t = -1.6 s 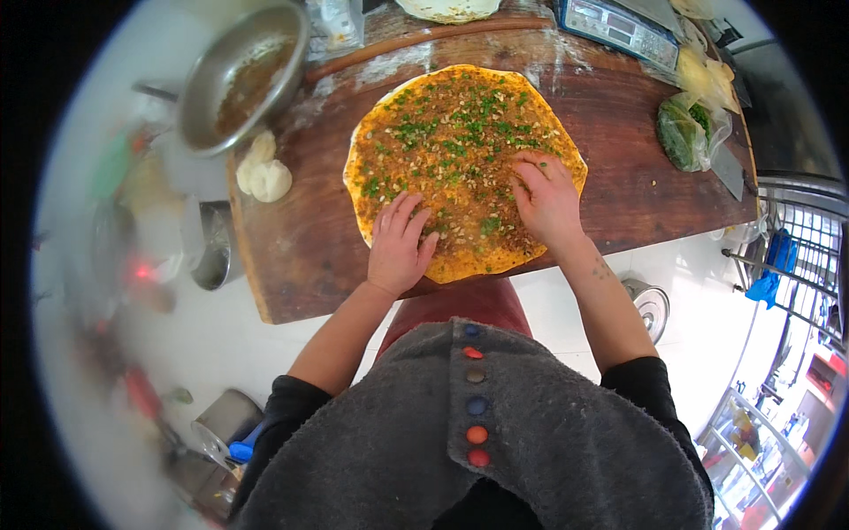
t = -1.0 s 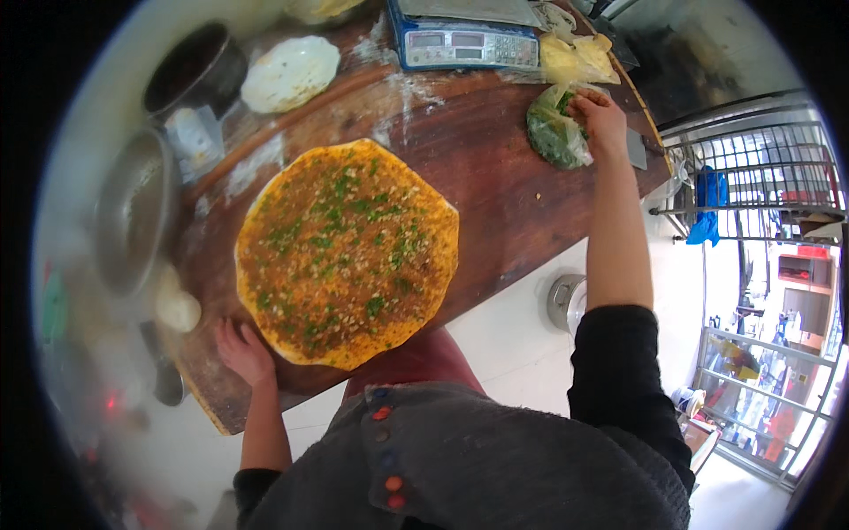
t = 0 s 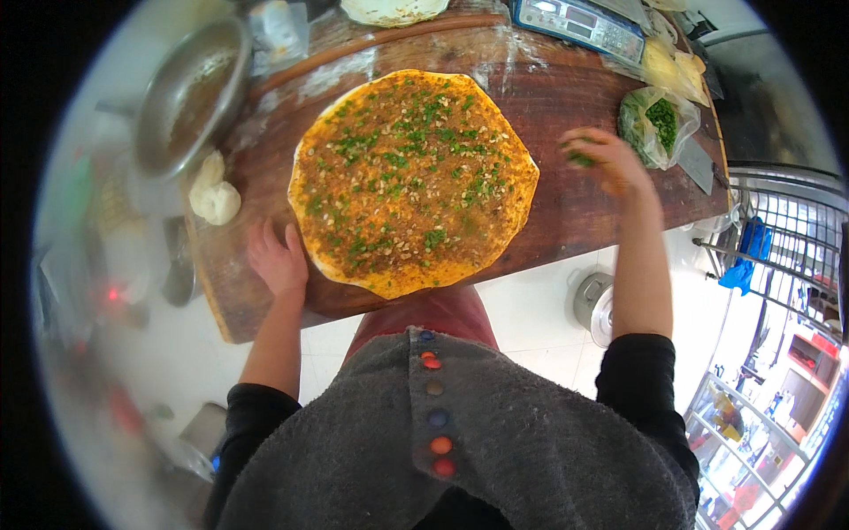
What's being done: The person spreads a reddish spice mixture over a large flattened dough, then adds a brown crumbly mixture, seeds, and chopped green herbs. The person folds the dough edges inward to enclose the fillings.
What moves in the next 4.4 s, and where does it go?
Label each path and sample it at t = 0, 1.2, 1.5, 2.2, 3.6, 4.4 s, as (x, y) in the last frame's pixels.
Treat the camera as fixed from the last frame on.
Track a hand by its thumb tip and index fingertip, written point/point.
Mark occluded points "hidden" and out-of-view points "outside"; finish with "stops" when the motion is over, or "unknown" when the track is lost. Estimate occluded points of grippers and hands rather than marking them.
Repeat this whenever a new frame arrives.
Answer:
large flattened dough with toppings: (411, 182) (411, 182) (411, 182) (411, 182) (400, 190) (395, 174)
handful of chopped green herbs: (581, 155) (421, 215) (399, 158) hidden hidden hidden
left hand: (290, 228)/(267, 218) (271, 245)/(269, 232) (291, 239)/(288, 225) (348, 130)/(342, 115) (440, 118)/(453, 115) (509, 224)/(504, 192)
right hand: (577, 142)/(568, 136) (418, 217)/(414, 211) (400, 158)/(391, 144) (455, 151)/(447, 137) (480, 211)/(483, 193) (479, 141)/(469, 123)

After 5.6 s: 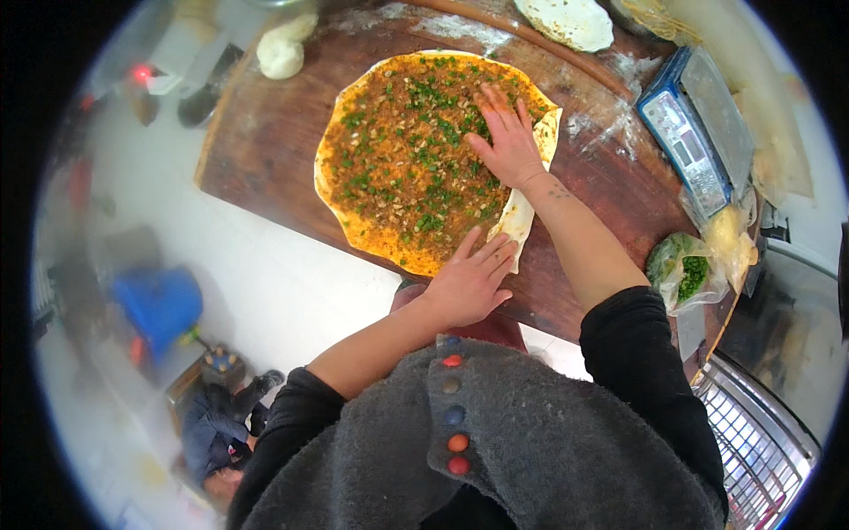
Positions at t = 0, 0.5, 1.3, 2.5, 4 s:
left hand: (507, 296)/(510, 259) (504, 307)/(506, 268) (441, 267)/(439, 239) (338, 157)/(328, 158) (381, 189)/(366, 149)
right hand: (473, 131)/(483, 93) (452, 185)/(460, 140) (557, 237)/(555, 228) (373, 108)/(363, 106) (402, 121)/(393, 96)

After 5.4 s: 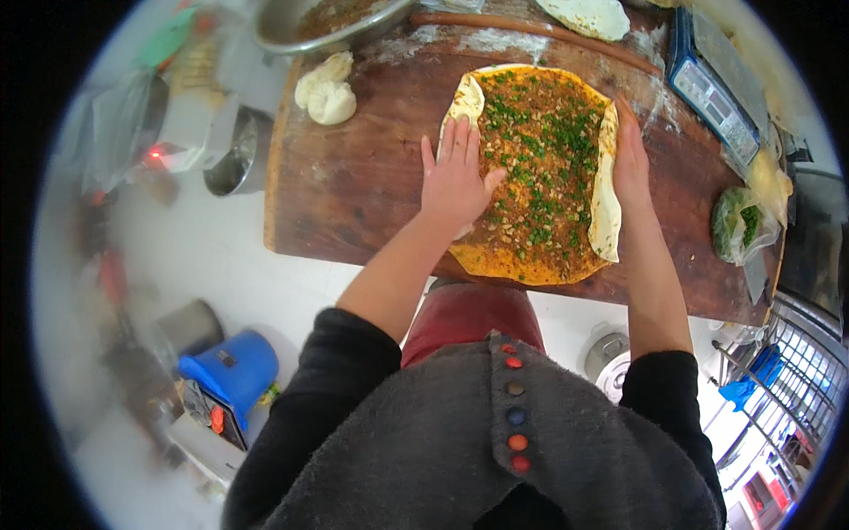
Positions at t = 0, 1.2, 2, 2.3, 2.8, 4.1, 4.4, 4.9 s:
left hand: (498, 162)/(470, 123) (496, 125)/(470, 91) (493, 183)/(463, 143) (493, 207)/(471, 164) (509, 267)/(506, 255) (575, 255)/(578, 247) stops
right hand: (614, 119)/(614, 99) (591, 159)/(605, 137) (581, 213)/(601, 183) (575, 238)/(595, 205) (564, 266)/(568, 256) (605, 259)/(613, 249) (601, 245)/(607, 240) (597, 253)/(601, 244)

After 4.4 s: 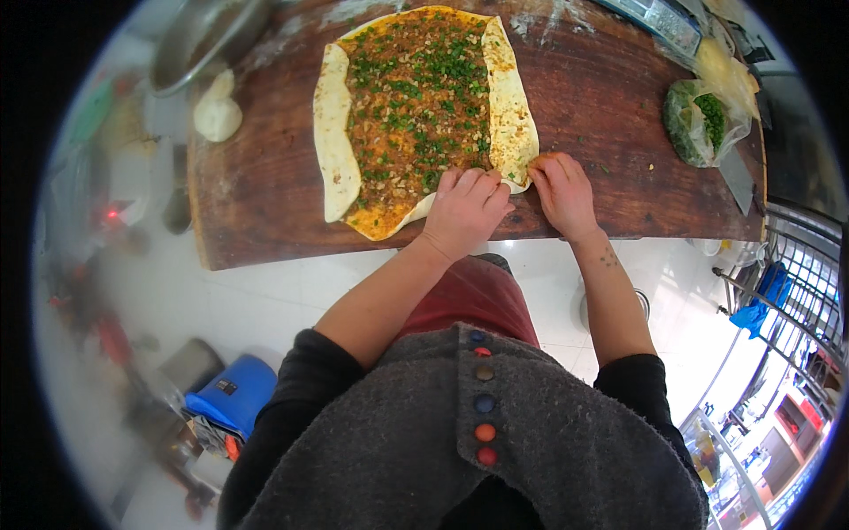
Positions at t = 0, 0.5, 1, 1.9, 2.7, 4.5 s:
large flattened dough with toppings: (423, 118) (424, 117) (418, 115) (408, 116) (406, 114) (417, 104)
left hand: (503, 202)/(503, 188) (503, 197)/(502, 185) (455, 227)/(450, 212) (380, 224)/(370, 216) (371, 205)/(356, 192) (405, 199)/(397, 182)
right hand: (530, 176)/(535, 169) (524, 185)/(527, 174) (526, 177)/(530, 162) (429, 206)/(433, 192) (406, 205)/(403, 185) (446, 191)/(452, 176)

